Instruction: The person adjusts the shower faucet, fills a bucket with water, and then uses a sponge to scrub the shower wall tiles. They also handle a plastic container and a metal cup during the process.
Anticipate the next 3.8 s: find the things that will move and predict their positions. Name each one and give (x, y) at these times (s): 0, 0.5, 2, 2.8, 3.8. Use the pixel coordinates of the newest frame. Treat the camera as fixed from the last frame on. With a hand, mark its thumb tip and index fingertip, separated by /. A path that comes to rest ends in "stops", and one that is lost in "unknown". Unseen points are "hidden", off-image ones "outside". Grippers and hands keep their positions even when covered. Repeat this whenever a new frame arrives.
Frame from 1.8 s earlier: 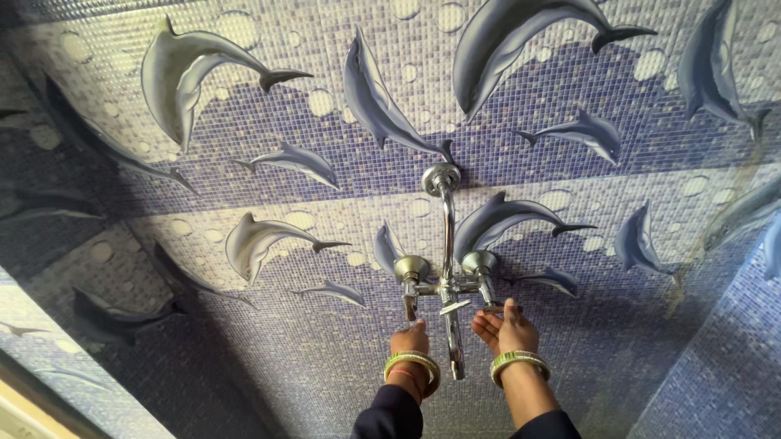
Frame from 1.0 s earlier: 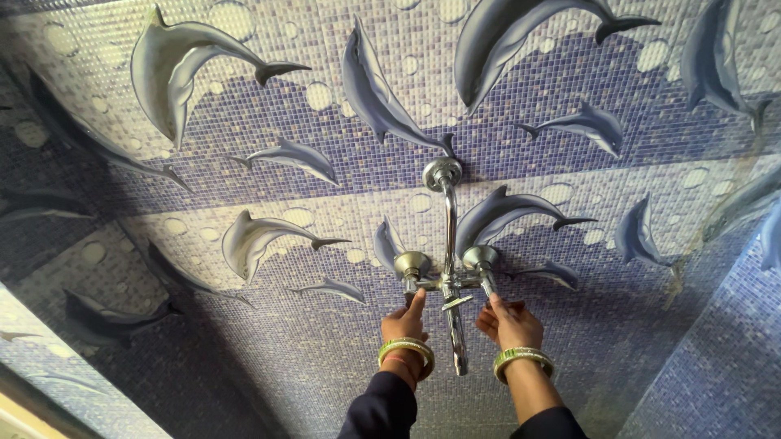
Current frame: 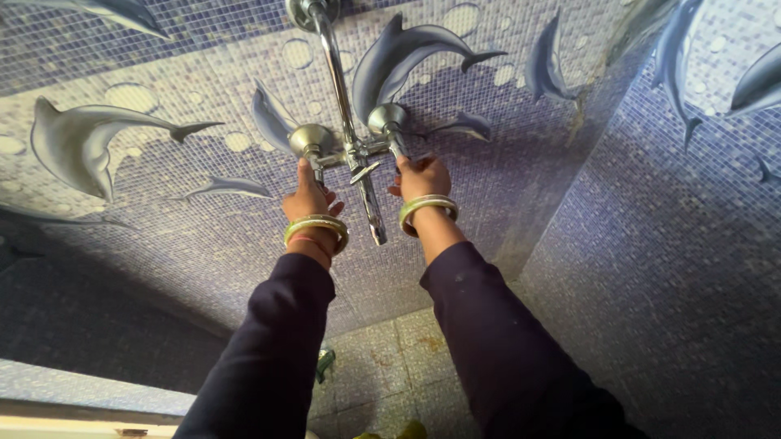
chrome tap lever handle: (409, 163) (394, 157) (389, 158) (392, 158) (396, 153)
left hand: (302, 159)/(323, 182) (311, 165)/(307, 191) (304, 178)/(313, 188) (319, 181)/(311, 189) (318, 182)/(315, 188)
right hand: (399, 157)/(407, 164) (390, 166)/(402, 151) (383, 171)/(400, 153) (387, 169)/(405, 153) (392, 153)/(405, 177)

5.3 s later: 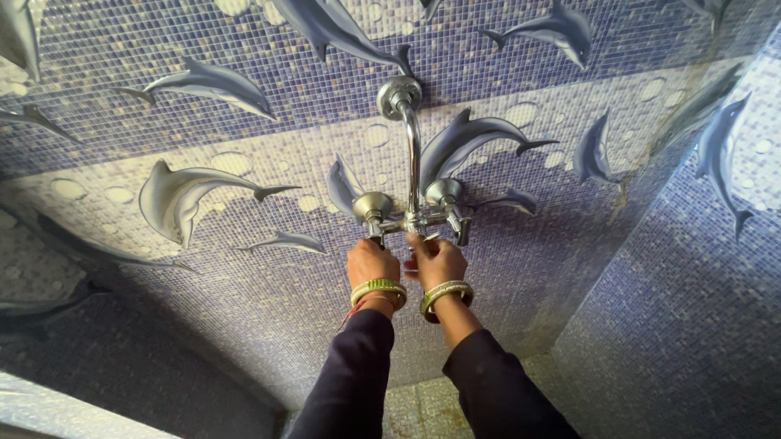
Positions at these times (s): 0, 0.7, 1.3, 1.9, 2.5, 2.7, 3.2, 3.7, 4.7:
chrome diverter knob: (425, 240) (426, 236) (424, 237) (424, 241) (406, 240) (407, 239) (400, 236) (409, 238) (419, 237)
left hand: (384, 250)/(379, 254) (385, 246)/(380, 249) (391, 247)/(380, 251) (402, 249)/(386, 262) (425, 236)/(419, 234) (426, 234)/(418, 234) (407, 224)/(411, 234) (402, 226)/(411, 232) (425, 229)/(422, 227)
right hand: (412, 236)/(417, 249) (412, 237)/(423, 223) (412, 239)/(424, 228) (413, 244)/(425, 231) (401, 252)/(408, 257) (401, 247)/(407, 252) (396, 242)/(398, 238) (406, 245)/(410, 245) (406, 256)/(418, 256)

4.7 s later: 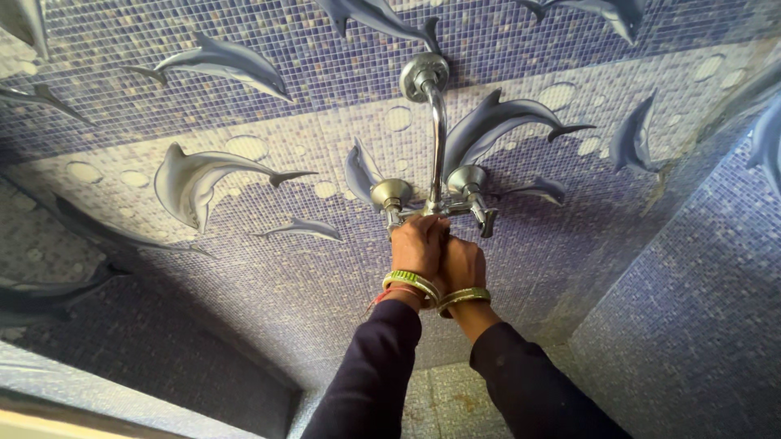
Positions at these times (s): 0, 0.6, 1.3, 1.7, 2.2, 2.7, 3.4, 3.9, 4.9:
chrome tap lever handle: (395, 234) (396, 242) (396, 248) (384, 245) (358, 255) (358, 255) (377, 251) (375, 251) (383, 246)
chrome tap lever handle: (488, 223) (488, 223) (488, 223) (488, 223) (450, 232) (470, 239) (475, 233) (473, 238) (443, 249)
chrome diverter knob: (437, 228) (437, 233) (440, 235) (429, 225) (404, 238) (417, 240) (423, 235) (423, 235) (432, 240)
left hand: (443, 220)/(440, 218) (434, 235)/(425, 214) (373, 237)/(398, 246) (372, 240)/(391, 250) (425, 237)/(425, 246) (427, 232)/(431, 236) (375, 235)/(387, 247) (385, 243)/(371, 253) (395, 251)/(378, 245)
right hand: (425, 250)/(437, 250) (434, 245)/(439, 258) (419, 241)/(415, 261) (481, 209)/(508, 215) (452, 211)/(455, 227) (467, 215)/(455, 233) (457, 235)/(477, 215) (458, 240)/(480, 218) (421, 244)/(437, 237)

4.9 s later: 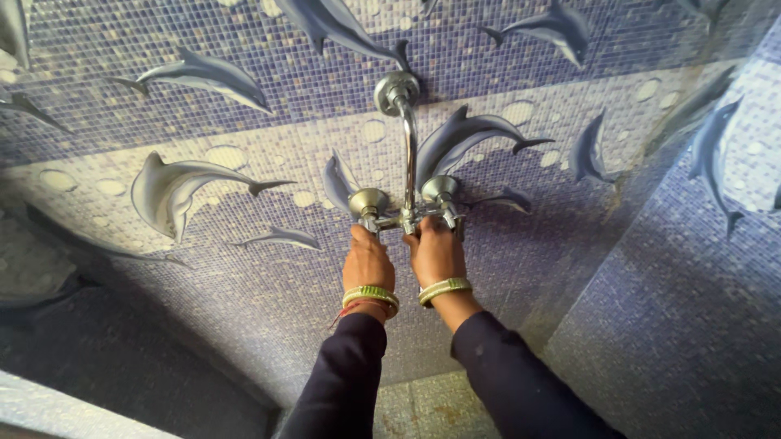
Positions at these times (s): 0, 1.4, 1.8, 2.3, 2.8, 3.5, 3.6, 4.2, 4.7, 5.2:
chrome tap lever handle: (369, 237) (349, 232) (349, 234) (343, 233) (344, 233) (345, 236) (345, 236) (335, 237) (343, 254) (348, 257)
chrome diverter knob: (415, 232) (392, 223) (390, 225) (380, 228) (381, 229) (383, 231) (385, 231) (377, 234) (384, 241) (389, 241)
left hand: (379, 243)/(363, 237) (358, 239)/(345, 231) (360, 245)/(343, 236) (356, 248)/(337, 238) (354, 248)/(336, 238) (355, 250)/(335, 239) (355, 250)/(335, 239) (347, 242)/(330, 239) (322, 242)/(346, 252) (327, 245)/(355, 248)
right hand: (405, 235)/(421, 229) (383, 208)/(380, 214) (376, 219)/(376, 229) (366, 229)/(375, 232) (380, 240)/(385, 240) (381, 232)/(383, 238) (380, 233)/(384, 239) (366, 261)/(374, 223) (362, 243)/(385, 235) (368, 244)/(390, 234)

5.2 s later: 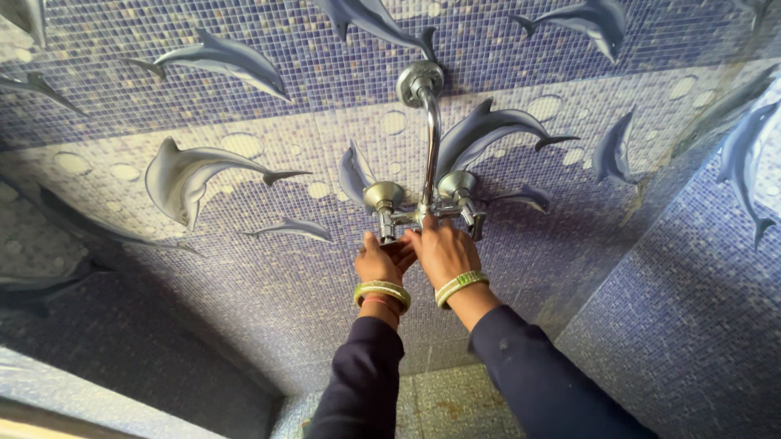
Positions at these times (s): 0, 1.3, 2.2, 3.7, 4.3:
chrome tap lever handle: (387, 246) hidden (371, 188) stops
chrome diverter knob: (430, 233) (421, 234) (423, 234) (411, 187) (411, 187)
left hand: (365, 233)/(393, 238) (421, 242)/(422, 211) (418, 247)/(427, 216) (414, 261)/(430, 260) (389, 263)/(398, 263)
right hand: (408, 234)/(431, 226) (441, 225)/(434, 234) (449, 237)/(439, 246) (420, 240)/(411, 236) (423, 265)/(419, 264)

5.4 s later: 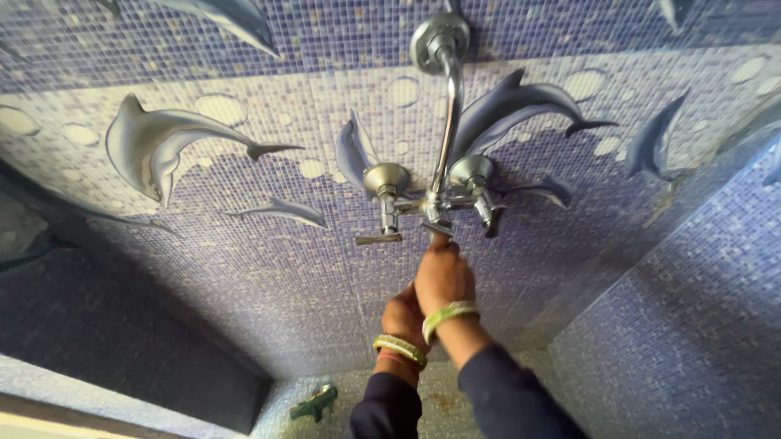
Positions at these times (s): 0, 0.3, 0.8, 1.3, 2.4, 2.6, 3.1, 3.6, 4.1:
white bucket with red stains: outside outside outside outside (250, 414) (278, 394) (338, 356) (370, 388) (370, 388)
left hand: (415, 284)/(434, 274) (429, 295)/(441, 289) (379, 357)/(389, 348) outside outside outside (339, 421)/(313, 424) (378, 417)/(371, 423) (396, 333)/(401, 331)
right hand: (431, 259)/(442, 242) (447, 252)/(438, 265) (407, 330)/(395, 328) (289, 426)/(311, 401) (316, 411)/(317, 393) (340, 396)/(345, 374) (386, 380)/(395, 366) (421, 387)/(425, 386) (420, 307)/(418, 312)

